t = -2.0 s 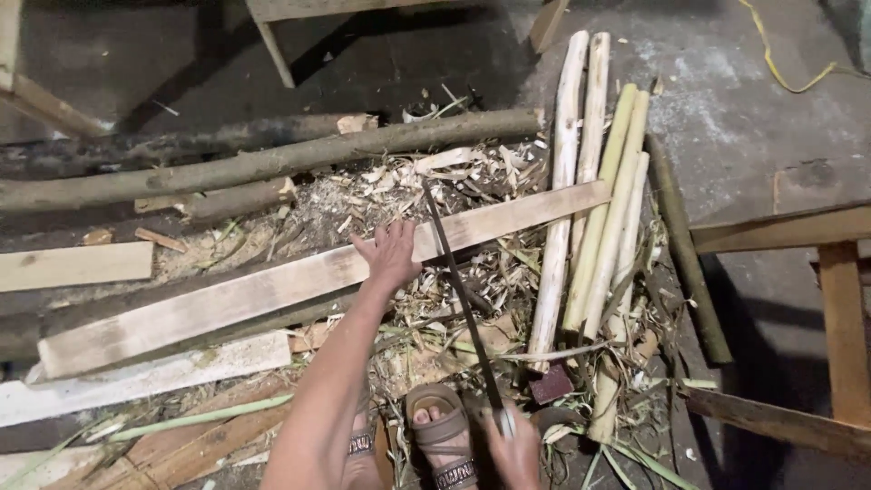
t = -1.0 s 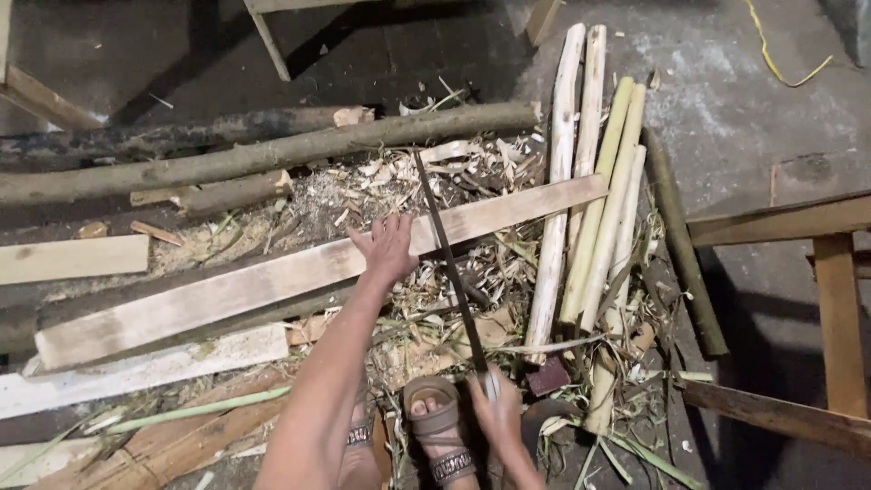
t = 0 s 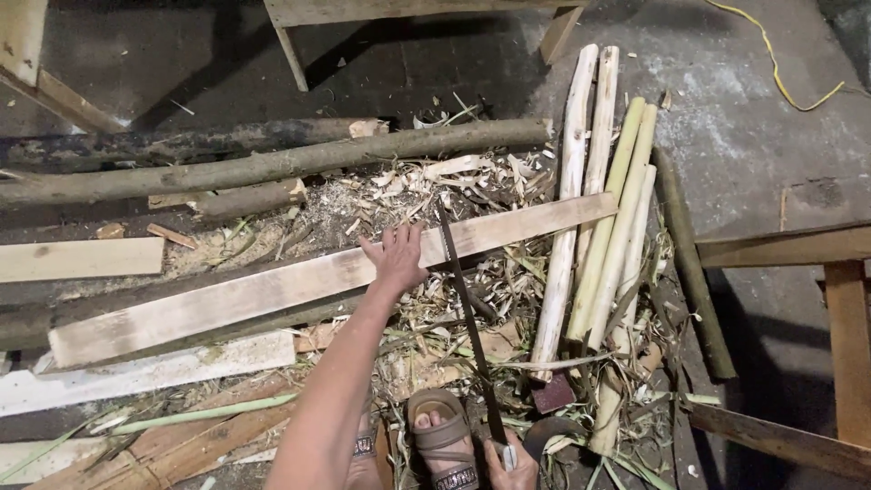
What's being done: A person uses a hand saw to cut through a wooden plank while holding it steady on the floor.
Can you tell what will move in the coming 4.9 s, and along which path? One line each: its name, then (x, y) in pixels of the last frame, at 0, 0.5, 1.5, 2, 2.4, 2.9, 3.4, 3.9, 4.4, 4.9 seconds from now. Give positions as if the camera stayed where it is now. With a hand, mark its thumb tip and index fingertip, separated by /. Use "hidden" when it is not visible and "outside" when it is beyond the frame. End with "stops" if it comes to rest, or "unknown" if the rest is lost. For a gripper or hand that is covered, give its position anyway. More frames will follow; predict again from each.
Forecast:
hand saw: (475, 338) (462, 300) (465, 321) (470, 344) (473, 352) (478, 354) (470, 333) (474, 347) (463, 296) (464, 299)
right hand: (487, 448)/(494, 433) (474, 405)/(494, 388) (481, 421)/(485, 421) (484, 452)/(493, 435) (486, 458)/(492, 443) (499, 465)/(512, 429) (484, 442)/(496, 424) (488, 454)/(494, 441) (475, 398)/(473, 392) (474, 401)/(474, 394)

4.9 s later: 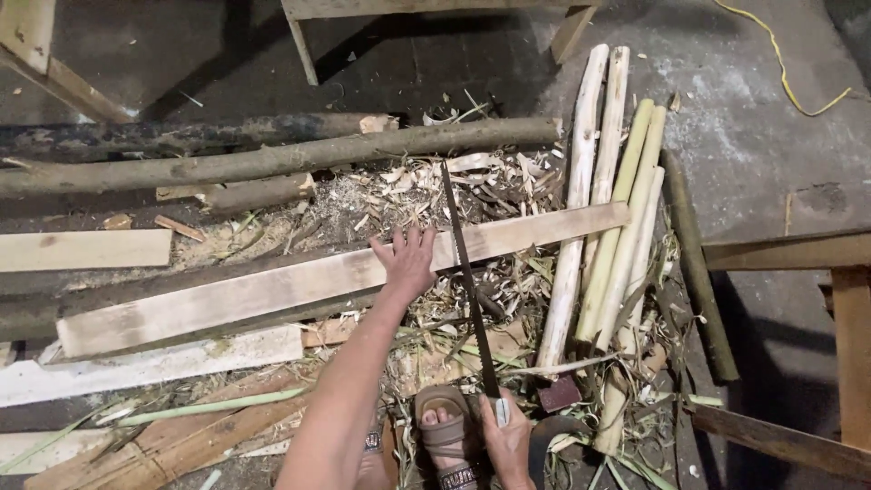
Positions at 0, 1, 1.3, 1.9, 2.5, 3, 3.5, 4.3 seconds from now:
hand saw: (474, 299) (468, 280) (483, 334) (469, 272) (465, 273) (459, 272) (460, 275) (470, 301)
left hand: (415, 273)/(432, 228) (425, 271)/(431, 227) (420, 268)/(432, 227) (424, 270)/(431, 226) (422, 272)/(429, 228) (423, 275)/(429, 226) (430, 279)/(426, 229) (433, 278)/(425, 239)
right hand: (482, 402)/(482, 395) (477, 379)/(477, 375) (495, 439)/(500, 431) (478, 369)/(481, 379) (478, 370)/(477, 365) (474, 370)/(474, 366) (473, 371)/(484, 352) (485, 407)/(495, 391)

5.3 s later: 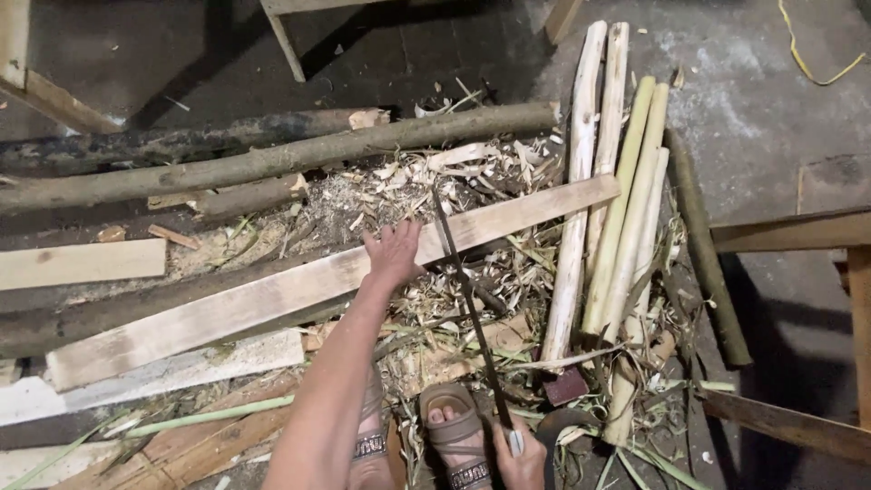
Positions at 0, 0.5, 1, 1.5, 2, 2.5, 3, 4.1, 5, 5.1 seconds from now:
hand saw: (478, 327) (479, 331) (469, 296) (467, 284) (470, 304) (484, 336) (463, 268) (460, 275) (475, 324) (477, 322)
left hand: (422, 270)/(420, 229) (424, 273)/(418, 225) (425, 271)/(416, 228) (423, 270)/(415, 232) (422, 267)/(414, 230) (431, 270)/(416, 221) (427, 268)/(417, 225) (413, 264)/(414, 224) (419, 271)/(413, 206) (414, 279)/(408, 204)
right hand: (496, 431)/(503, 417) (500, 438)/(506, 423) (486, 402)/(488, 404) (486, 389)/(487, 395) (488, 410)/(493, 403) (505, 442)/(511, 426) (480, 368)/(480, 365) (481, 374)/(483, 361) (496, 432)/(501, 418) (497, 429)/(503, 417)

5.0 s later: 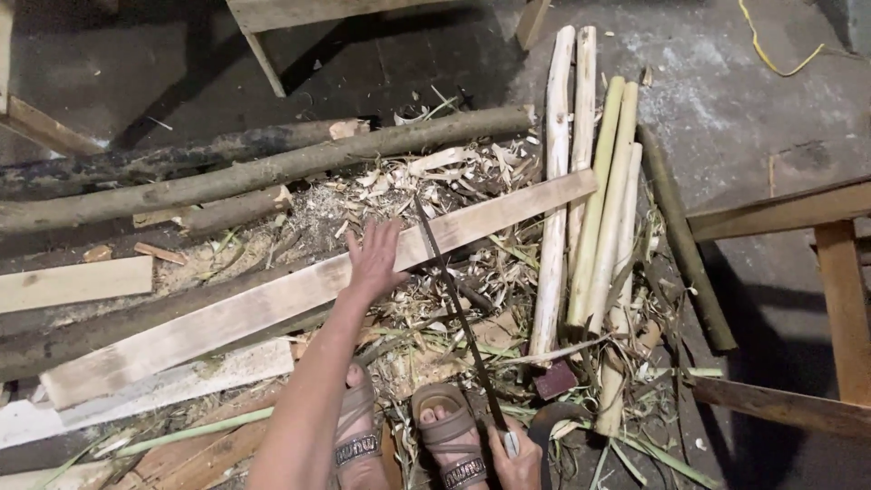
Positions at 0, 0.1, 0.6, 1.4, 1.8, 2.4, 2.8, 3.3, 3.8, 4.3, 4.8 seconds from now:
hand saw: (465, 328) (467, 326) (483, 308) (476, 312) (477, 323) (471, 324) (471, 323) (480, 338) (478, 326) (463, 290) (465, 288)
long pale wooden plank: (328, 278) (330, 275) (353, 252) (343, 262) (346, 269) (343, 264) (332, 267) (335, 267) stops
left hand: (407, 278)/(397, 215) (402, 287)/(392, 214) (366, 303)/(345, 252) (317, 306)/(338, 259) (328, 304)/(313, 244) (366, 298)/(352, 233) (403, 266)/(391, 215) (406, 267)/(393, 217) (416, 267)/(399, 221) stops
right hand: (492, 434)/(496, 420) (492, 431)/(497, 418) (504, 412)/(511, 398) (499, 416)/(504, 402) (502, 427)/(507, 412) (495, 426)/(504, 400) (495, 425)/(504, 401) (506, 439)/(514, 420) (504, 429)/(513, 406) (484, 386)/(489, 370) (484, 387)/(489, 380)

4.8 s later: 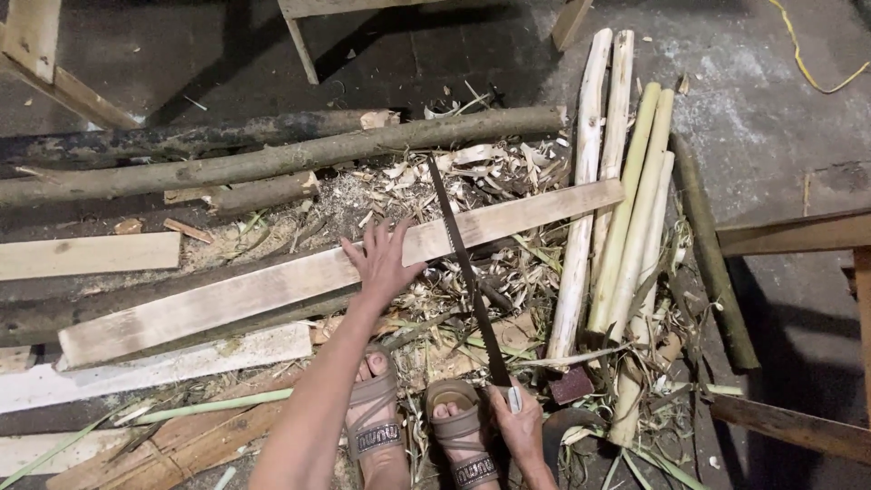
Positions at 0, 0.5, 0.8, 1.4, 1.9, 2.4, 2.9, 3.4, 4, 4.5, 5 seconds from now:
hand saw: (475, 290) (471, 288) (473, 288) (472, 291) (472, 293) (470, 290) (468, 285) (470, 289) (471, 290) (466, 277) (461, 264)
left hand: (426, 266)/(406, 216) (483, 297)/(471, 291) (455, 288)/(457, 289) (357, 319)/(308, 282) (426, 266)/(415, 216) (432, 262)/(415, 216) (418, 263)/(415, 217) stops
right hand: (490, 392)/(495, 386) (489, 393)/(492, 381) (490, 393)/(494, 379) (489, 394)/(492, 386) (488, 396)/(500, 377) (485, 393)/(496, 376) (484, 388)/(497, 372) (483, 390)/(493, 373) (491, 392)/(502, 369) (484, 372)/(491, 357) (475, 359)/(478, 359)

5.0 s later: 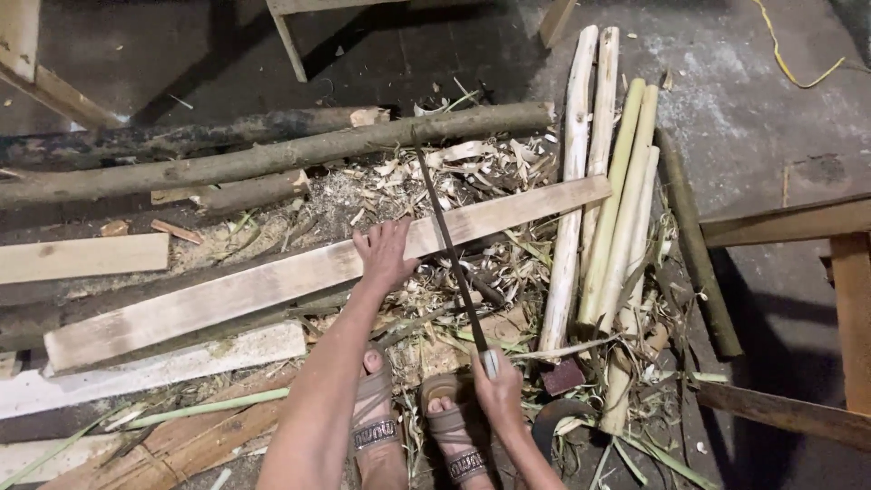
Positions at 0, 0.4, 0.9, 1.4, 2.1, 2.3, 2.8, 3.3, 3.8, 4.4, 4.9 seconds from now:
hand saw: (455, 261) (458, 268) (455, 267) (454, 263) (479, 334) (481, 336) (461, 262) (456, 256) (458, 262) (464, 265) (465, 270)
left hand: (410, 260)/(409, 215) (413, 261)/(410, 217) (413, 261)/(406, 217) (417, 261)/(404, 215) (401, 257)/(409, 214) (403, 256)/(410, 212) (405, 259)/(412, 211) (401, 258)/(411, 210) (403, 261)/(411, 213) (427, 258)/(416, 215) (428, 259)/(420, 213)
right hand: (470, 355)/(472, 355) (476, 361)/(475, 359) (473, 359)/(475, 360) (468, 354)/(483, 334) (498, 442)/(504, 433) (498, 439)/(506, 428) (479, 359)/(487, 343) (477, 351)/(487, 337) (478, 354)/(481, 343) (480, 362)/(482, 357) (482, 370)/(493, 353)

